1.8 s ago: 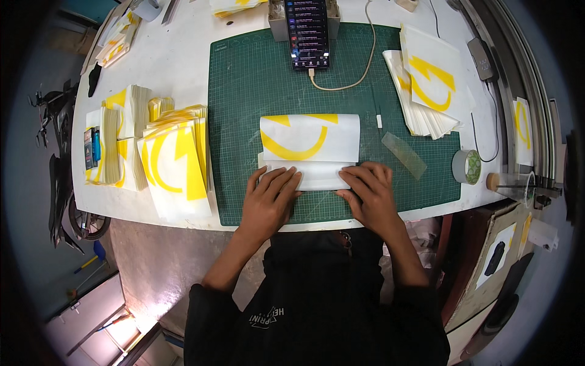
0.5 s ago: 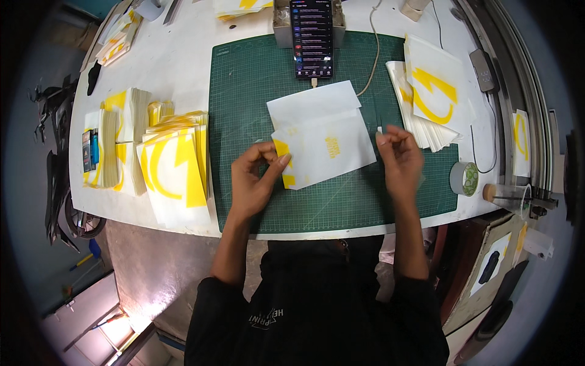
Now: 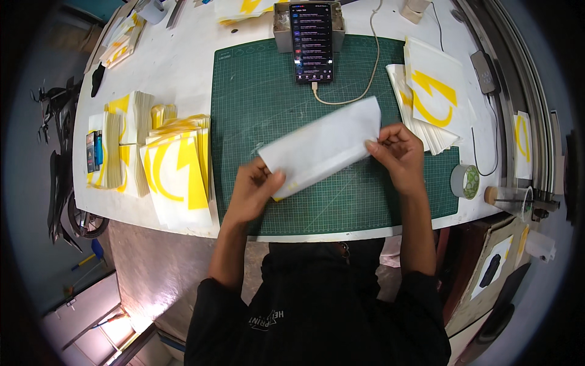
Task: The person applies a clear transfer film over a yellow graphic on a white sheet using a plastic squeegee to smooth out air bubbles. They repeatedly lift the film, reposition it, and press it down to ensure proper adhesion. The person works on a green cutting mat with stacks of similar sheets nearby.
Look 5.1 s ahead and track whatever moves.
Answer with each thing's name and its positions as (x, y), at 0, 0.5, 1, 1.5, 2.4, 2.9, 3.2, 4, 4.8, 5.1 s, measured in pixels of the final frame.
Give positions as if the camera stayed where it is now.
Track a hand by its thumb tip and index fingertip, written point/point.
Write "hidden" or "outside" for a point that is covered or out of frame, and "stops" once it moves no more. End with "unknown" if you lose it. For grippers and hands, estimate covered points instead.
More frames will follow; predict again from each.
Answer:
white paper envelope sheet with yellow logo: (322, 146) (333, 176) (328, 158) (323, 153) (316, 148) (314, 150) (319, 152) (325, 143) stops
left hand: (286, 176)/(288, 163) (295, 205)/(303, 193) (305, 188)/(291, 163) (302, 187)/(304, 168) (324, 198)/(320, 167) (333, 205)/(327, 169) (337, 206)/(332, 170) (300, 205)/(294, 175) (302, 204)/(300, 175) (297, 205)/(291, 174)
right hand: (366, 147)/(374, 132) (368, 205)/(367, 188) (358, 184)/(370, 174) (354, 174)/(369, 161) (346, 199)/(359, 175) (341, 209)/(345, 185) (340, 210)/(345, 184) (311, 213)/(321, 180) (303, 216)/(306, 184) (302, 217)/(304, 184)

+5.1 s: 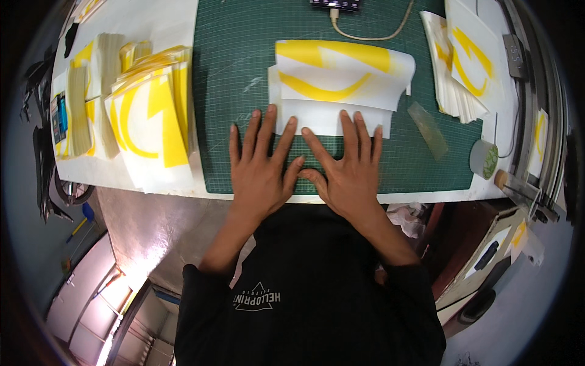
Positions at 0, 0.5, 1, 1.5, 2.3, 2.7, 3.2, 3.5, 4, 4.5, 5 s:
white paper envelope sheet with yellow logo: (338, 88) (333, 88) (323, 84) (335, 95) (334, 94) (335, 108) (331, 105) (327, 105) (334, 105) (330, 105) (329, 110)
left hand: (298, 157)/(292, 119) (289, 135)/(290, 117) (292, 138)/(297, 116) (287, 133)/(298, 116) (294, 135)/(299, 115) (300, 148)/(305, 126) (303, 145)/(297, 77) (299, 155)/(286, 62) (294, 159)/(284, 60) (313, 144)/(318, 98) (313, 162)/(313, 131)
right hand: (303, 173)/(308, 133) (392, 148)/(404, 132) (340, 152)/(340, 133) (364, 142)/(374, 136) (347, 148)/(349, 133) (351, 145)/(352, 126) (348, 150)/(353, 75) (348, 151)/(350, 68) (376, 110)/(384, 59) (352, 139)/(344, 101) (343, 162)/(347, 137)

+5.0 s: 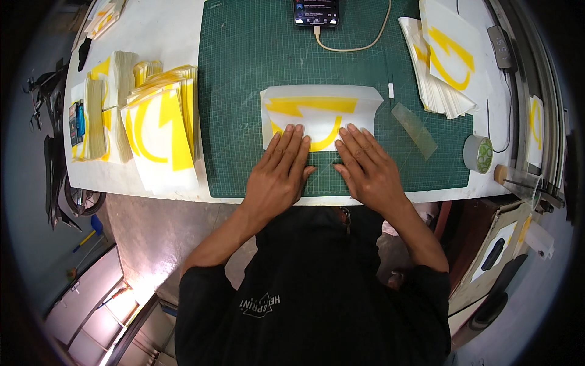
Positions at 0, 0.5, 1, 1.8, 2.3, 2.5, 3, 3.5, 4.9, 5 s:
right hand: (337, 167)/(339, 143) (334, 172)/(339, 143) (334, 171)/(339, 145) (337, 169)/(339, 144) (336, 167)/(339, 142) (337, 168)/(340, 143) (324, 163)/(323, 137) (370, 151)/(373, 135) (370, 147)/(377, 134) (371, 147)/(381, 131)

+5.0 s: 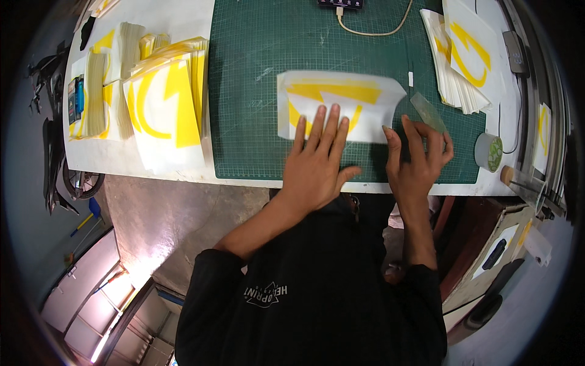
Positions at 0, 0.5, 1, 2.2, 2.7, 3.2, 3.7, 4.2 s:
white paper envelope sheet with yellow logo: (338, 107) (339, 112) (340, 112) (340, 110) (351, 109) (349, 110) (353, 109) (365, 115)
clear plastic squeegee: (431, 117) (431, 117) (431, 117) (431, 117) (424, 113) (372, 83) (415, 124) (393, 113)
left hand: (359, 172)/(345, 120) (361, 177)/(348, 127) (342, 135)/(337, 100) (339, 126)/(310, 78) (325, 139)/(313, 91) (329, 145)/(312, 92) (327, 143)/(310, 91) (356, 105)/(362, 86)
right hand: (389, 134)/(401, 118) (348, 85)/(351, 81) (347, 84)/(356, 74) (384, 123)/(402, 90) (418, 127)/(432, 118) (368, 96)/(374, 77) (407, 137)/(417, 124) (400, 125)/(400, 115)

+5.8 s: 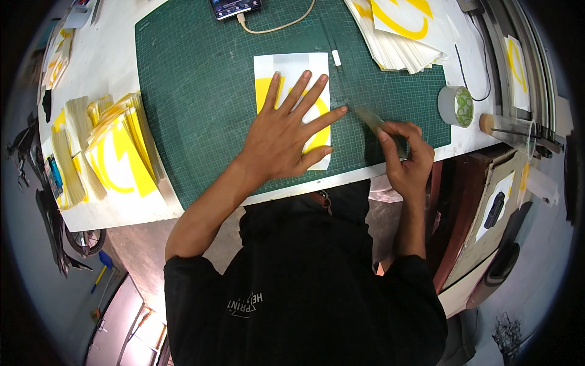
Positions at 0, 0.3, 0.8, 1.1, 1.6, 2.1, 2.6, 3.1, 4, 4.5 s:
white paper envelope sheet with yellow logo: (292, 112) (293, 111) (297, 109) (297, 109) (289, 108) (284, 103) (285, 100) (272, 102) stops
clear plastic squeegee: (375, 124) (363, 122) (262, 134) (299, 180) (310, 171) (297, 148) (356, 113) (337, 115) (365, 131) (317, 156)
left hand: (333, 149)/(343, 111) (336, 145)/(343, 103) (268, 90)/(278, 65) (286, 114)/(290, 78) (293, 132)/(305, 110) (303, 170)/(311, 113) (305, 153)/(309, 109) (302, 146)/(303, 108) (302, 146)/(316, 120) (291, 136)/(307, 109)
right hand: (381, 134)/(385, 125) (371, 131)/(374, 120) (290, 138)/(277, 137) (324, 181)/(315, 178) (329, 181)/(321, 170) (323, 150)/(299, 140) (371, 122)/(368, 105) (345, 125)/(342, 107) (371, 144)/(378, 129) (329, 167)/(329, 150)

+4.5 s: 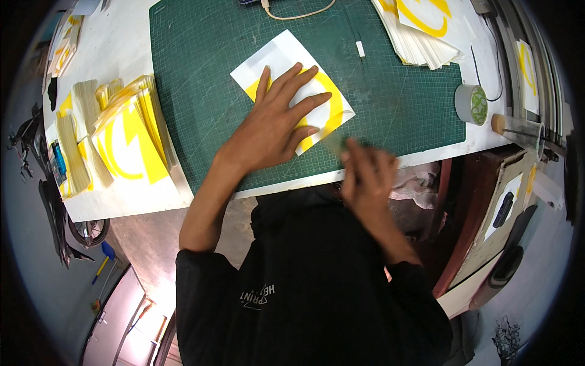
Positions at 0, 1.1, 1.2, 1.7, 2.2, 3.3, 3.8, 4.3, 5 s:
white paper envelope sheet with yellow logo: (292, 91) (309, 151) (309, 154) (307, 152) (303, 159) (282, 153) (127, 164) (146, 140) (125, 161)
clear plastic squeegee: (338, 146) (400, 104) (400, 104) (400, 104) (400, 104) (400, 104) (400, 104) (400, 104) hidden
white paper envelope sheet with yellow logo: (423, 11) (423, 11) (423, 11) (423, 11) (423, 11) (423, 11) (423, 11) (423, 11) (372, 32)
left hand: (311, 126)/(329, 98) (314, 116)/(321, 101) (313, 114)/(320, 104) (306, 108)/(313, 108) (305, 113)/(311, 116) (282, 141)/(277, 136) (115, 165)/(99, 169) (152, 137)/(120, 113) (228, 136)/(226, 109)
right hand: (348, 159)/(349, 140) (361, 130)/(367, 105) (360, 132)/(366, 106) (352, 135)/(355, 110) (330, 151)/(322, 127) (354, 117)/(348, 114) (378, 116)/(370, 108) (378, 107)/(376, 95) (383, 88)/(377, 75)

